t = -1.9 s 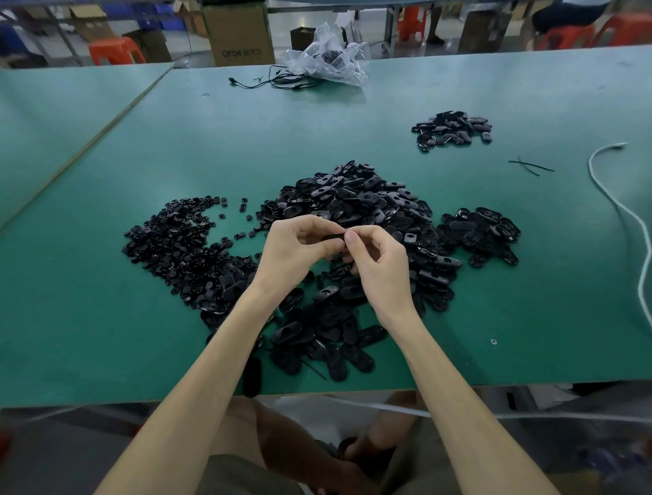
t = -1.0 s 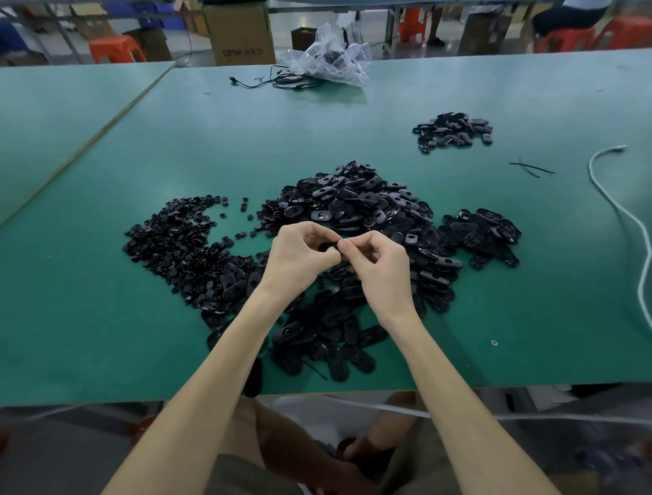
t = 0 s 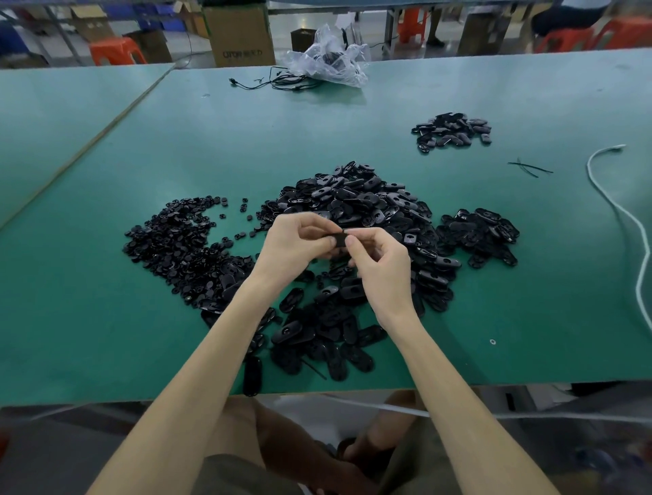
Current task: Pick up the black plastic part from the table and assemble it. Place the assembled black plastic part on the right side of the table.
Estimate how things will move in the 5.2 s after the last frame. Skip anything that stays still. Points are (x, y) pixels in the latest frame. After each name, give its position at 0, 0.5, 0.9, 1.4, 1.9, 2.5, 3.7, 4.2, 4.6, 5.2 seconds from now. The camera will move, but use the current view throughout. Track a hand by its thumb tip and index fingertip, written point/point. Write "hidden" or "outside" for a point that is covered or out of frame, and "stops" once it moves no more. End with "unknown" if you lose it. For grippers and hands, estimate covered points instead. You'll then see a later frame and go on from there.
black oval plastic shell: (339, 240) (462, 204) (440, 208) stops
black oval plastic shell: hidden hidden hidden hidden (330, 272) (326, 241) (340, 239) stops
left hand: (331, 244)/(335, 234) (463, 216)/(467, 209) (413, 190)/(431, 180) (279, 227)/(288, 224) (289, 260)/(282, 258) (312, 224)/(307, 225) (323, 225)/(324, 223) (331, 240)/(326, 230) (328, 242)/(325, 230) (326, 243)/(325, 233)
right hand: (350, 238)/(346, 235) (355, 252)/(348, 239) (349, 256)/(345, 254) (310, 275)/(309, 264) (308, 280)/(312, 271) (333, 249)/(335, 242) (359, 230)/(353, 238) (356, 231)/(352, 240) (354, 233)/(351, 244) (351, 234)/(347, 243)

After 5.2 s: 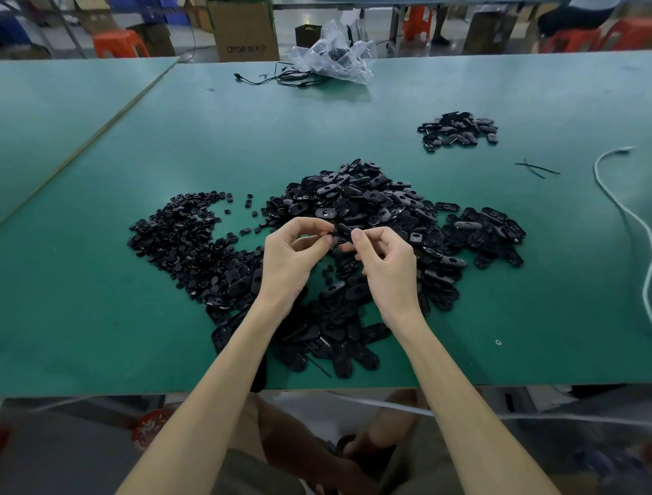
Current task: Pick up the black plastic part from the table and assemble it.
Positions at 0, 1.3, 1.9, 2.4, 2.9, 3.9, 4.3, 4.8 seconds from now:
black oval plastic shell: (343, 234) (339, 238) (335, 232) (331, 229) (337, 238) stops
left hand: (331, 240)/(330, 230) (338, 245)/(325, 236) (337, 241)/(333, 227) (333, 239)/(328, 226) (340, 245)/(342, 230) (335, 249)/(341, 237) stops
right hand: (357, 231)/(352, 240) (349, 238)/(345, 242) stops

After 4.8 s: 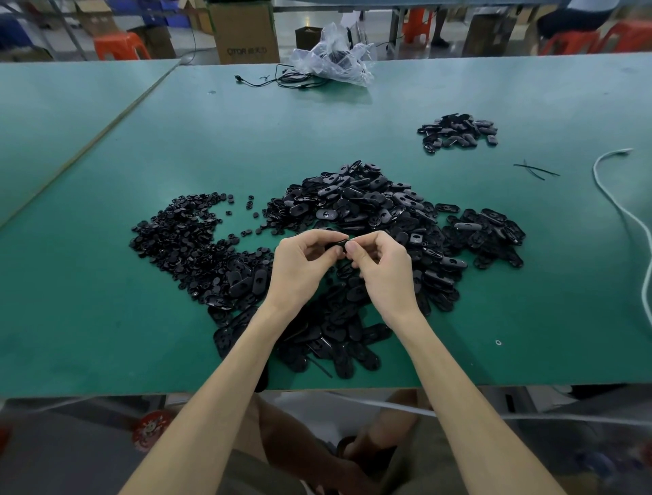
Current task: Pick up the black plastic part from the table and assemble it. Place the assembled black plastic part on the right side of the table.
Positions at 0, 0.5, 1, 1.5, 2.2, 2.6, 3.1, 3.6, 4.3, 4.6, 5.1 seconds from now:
black oval plastic shell: (337, 244) (338, 244) (339, 243) (341, 242) (359, 222) (462, 222) (475, 220) (487, 237) stops
left hand: (338, 252)/(342, 239) (338, 251)/(343, 240) (338, 250)/(343, 239) (336, 245)/(342, 235) (350, 227)/(352, 220) (444, 223)/(447, 218) (457, 210)/(466, 206) (353, 191)/(366, 188) (294, 250)/(289, 245) (317, 238)/(317, 231) (326, 243)/(315, 237)
right hand: (348, 242)/(350, 246) (349, 242)/(350, 245) (350, 241)/(350, 245) (350, 239)/(350, 242) (345, 242)/(341, 243) (361, 265)/(358, 260) (345, 252)/(341, 252) (346, 250)/(340, 250) (367, 245)/(355, 231) (354, 249)/(345, 234) (352, 250)/(345, 231)

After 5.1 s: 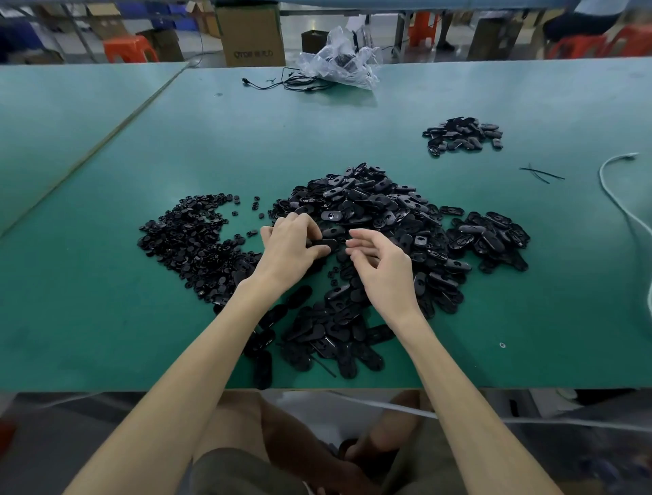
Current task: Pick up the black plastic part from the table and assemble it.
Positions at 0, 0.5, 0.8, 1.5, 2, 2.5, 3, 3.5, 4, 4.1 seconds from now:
black oval plastic shell: (325, 244) (352, 239) (351, 241) (352, 244) (352, 238) (356, 237) (365, 231) (360, 240) (356, 237) (353, 238)
left hand: (330, 244)/(319, 238) (323, 235)/(327, 233) (311, 246)/(303, 246) (314, 224)/(312, 230) (335, 235)/(341, 228) (339, 238)/(344, 231) (341, 242)/(337, 237) stops
right hand: (357, 252)/(350, 233) (359, 242)/(353, 242) (361, 238)/(354, 239) (364, 242)/(359, 234) (360, 244)/(365, 237) (360, 242)/(367, 240) (365, 240)/(373, 241) (365, 242)/(364, 226) (365, 239)/(365, 236) (359, 242)/(359, 240)

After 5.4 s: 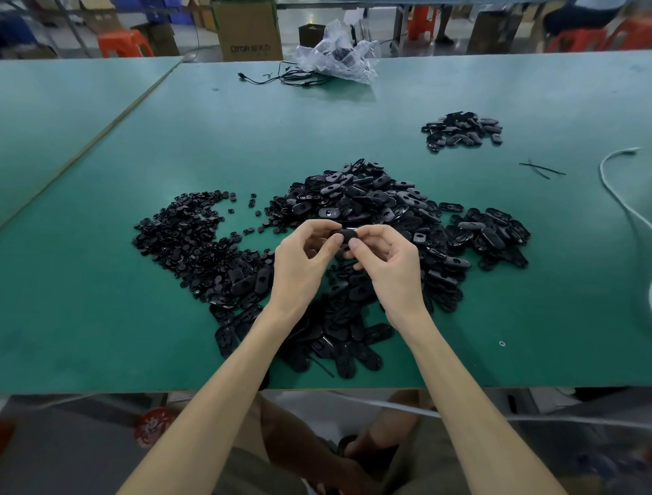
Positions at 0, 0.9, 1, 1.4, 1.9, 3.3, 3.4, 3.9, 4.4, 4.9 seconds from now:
left hand: (339, 237)/(337, 227) (344, 244)/(341, 235) (344, 244)/(341, 237) (344, 246)/(345, 239) (341, 243)/(341, 235) (342, 244)/(345, 238) (343, 248)/(347, 238) (342, 250)/(349, 236) (339, 254)/(347, 245) (341, 253)/(347, 239)

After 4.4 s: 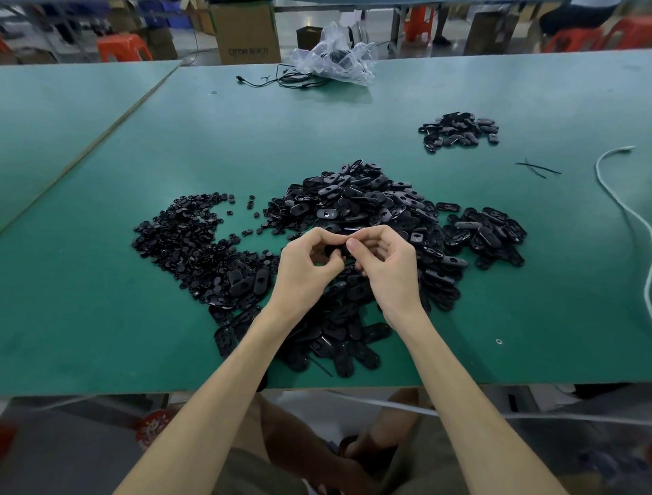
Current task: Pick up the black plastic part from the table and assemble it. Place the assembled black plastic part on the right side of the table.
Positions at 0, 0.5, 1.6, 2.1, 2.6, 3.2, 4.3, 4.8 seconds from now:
black oval plastic shell: (343, 247) (347, 246) (387, 199) (493, 223) (467, 223) stops
black oval plastic shell: hidden hidden hidden hidden hidden hidden (348, 239) (359, 225)
left hand: (337, 254)/(345, 245) (338, 253)/(345, 239) (382, 201)/(390, 193) (468, 214)/(475, 207) (364, 198)/(381, 193) (327, 242)/(330, 238) (313, 232)/(316, 227) (307, 237)/(315, 223)
right hand: (350, 242)/(353, 240) (354, 239)/(356, 237) (365, 238)/(363, 235) unknown

